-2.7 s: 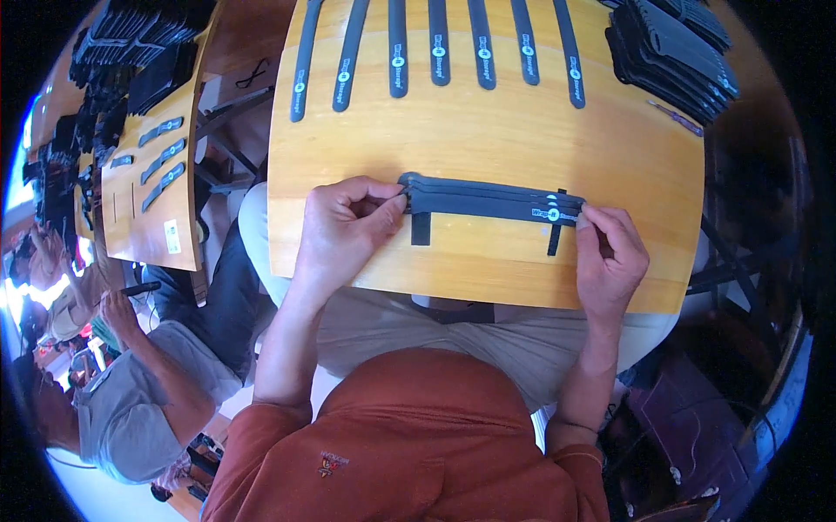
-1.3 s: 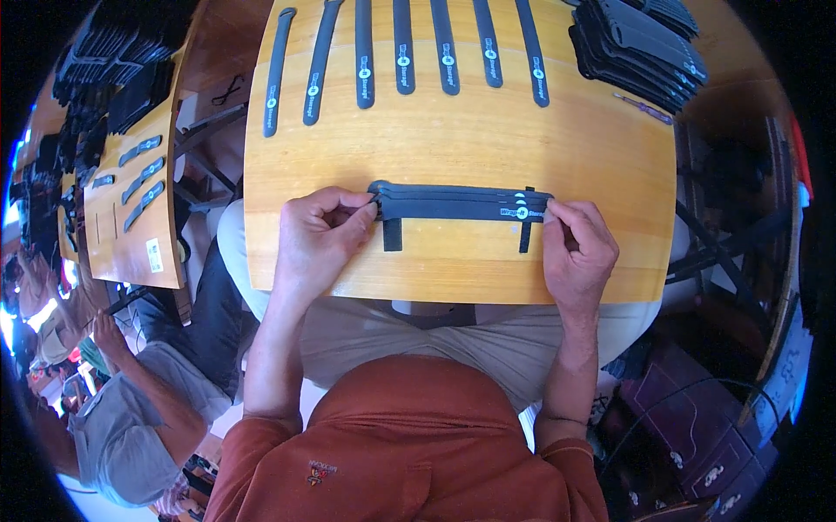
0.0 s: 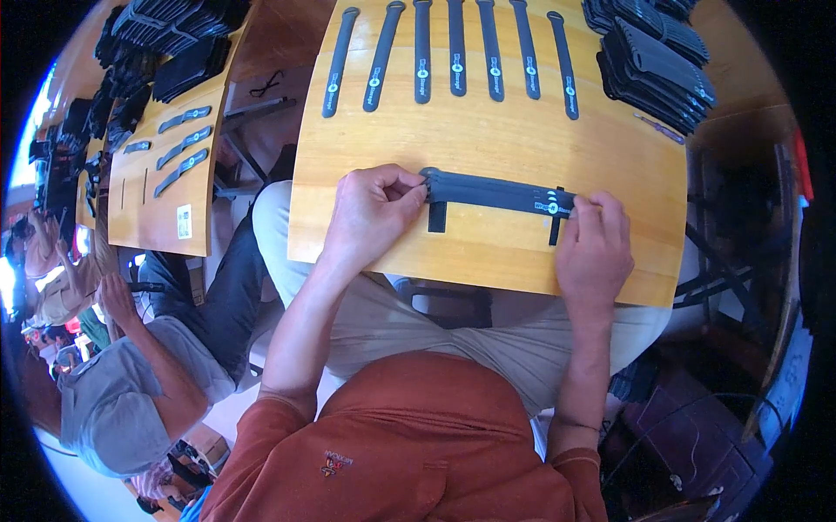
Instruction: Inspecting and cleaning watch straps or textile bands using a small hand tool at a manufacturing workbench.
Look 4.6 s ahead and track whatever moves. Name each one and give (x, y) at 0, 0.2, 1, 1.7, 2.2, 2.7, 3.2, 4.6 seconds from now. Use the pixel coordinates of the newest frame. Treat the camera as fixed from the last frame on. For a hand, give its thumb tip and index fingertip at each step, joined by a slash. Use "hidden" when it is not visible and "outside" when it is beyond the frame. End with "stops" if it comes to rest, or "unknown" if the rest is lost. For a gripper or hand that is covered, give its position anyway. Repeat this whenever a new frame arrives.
gray hook-and-loop strap with logo: (498, 197) (481, 193) (475, 188) (501, 191) stops
gray hook-and-loop strap with logo: (566, 64) (566, 64) (566, 64) (566, 64) (594, 106) (624, 235) (600, 341) (505, 205)
left hand: (419, 192)/(419, 189) (419, 186)/(418, 186) (444, 233)/(441, 179) (424, 233)/(417, 176) (426, 235)/(415, 179) (421, 250)/(417, 222) (581, 354)/(577, 348) (420, 193)/(424, 191)
right hand: (574, 217)/(577, 200) (492, 227)/(502, 189) (470, 232)/(489, 189) (546, 215)/(560, 190) (593, 188)/(598, 165) (589, 298)/(600, 292) (538, 368)/(536, 366) (583, 218)/(583, 206)

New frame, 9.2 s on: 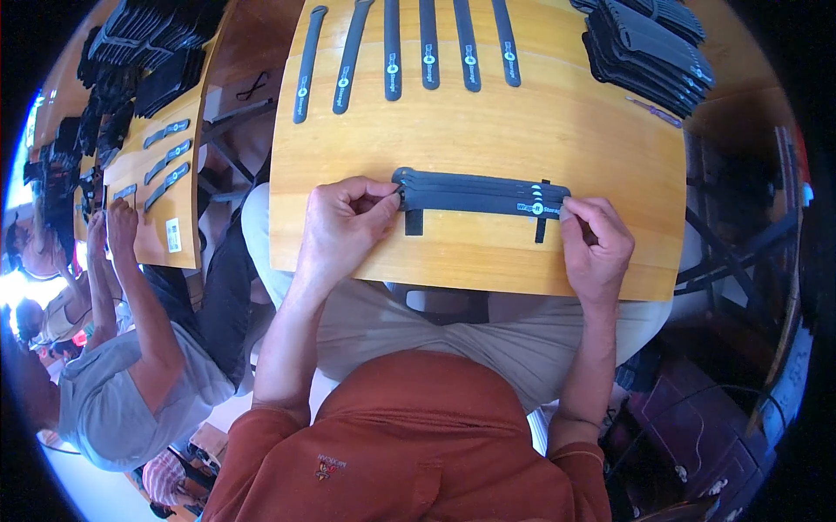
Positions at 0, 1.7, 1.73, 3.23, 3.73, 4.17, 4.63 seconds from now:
gray hook-and-loop strap with logo: (507, 37) (507, 37) (507, 37) (507, 37) (500, 29) (557, 80) (604, 190)
left hand: (394, 197)/(394, 196) (396, 192)/(394, 185) (396, 190)/(395, 185) (416, 238)/(414, 183) (408, 240)/(397, 183) (408, 242)/(395, 186) (406, 239)/(392, 188)
right hand: (568, 211)/(569, 204) (566, 211)/(569, 202) (566, 211)/(569, 202) (509, 241)/(534, 195) (515, 120)/(525, 86) (574, 163)/(576, 144) (589, 279)/(598, 260)

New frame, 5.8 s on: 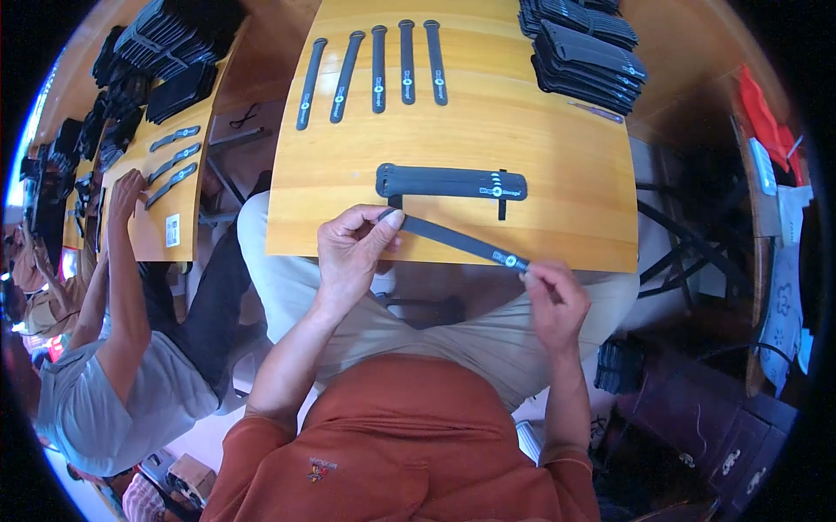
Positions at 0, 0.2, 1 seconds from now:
gray hook-and-loop strap with logo: (456, 239) (458, 217) (450, 192)
left hand: (393, 215)/(398, 217) (387, 210)/(391, 214) (380, 194)/(381, 196)
right hand: (526, 279)/(530, 270) (531, 236)/(532, 228) (527, 201)/(528, 191)

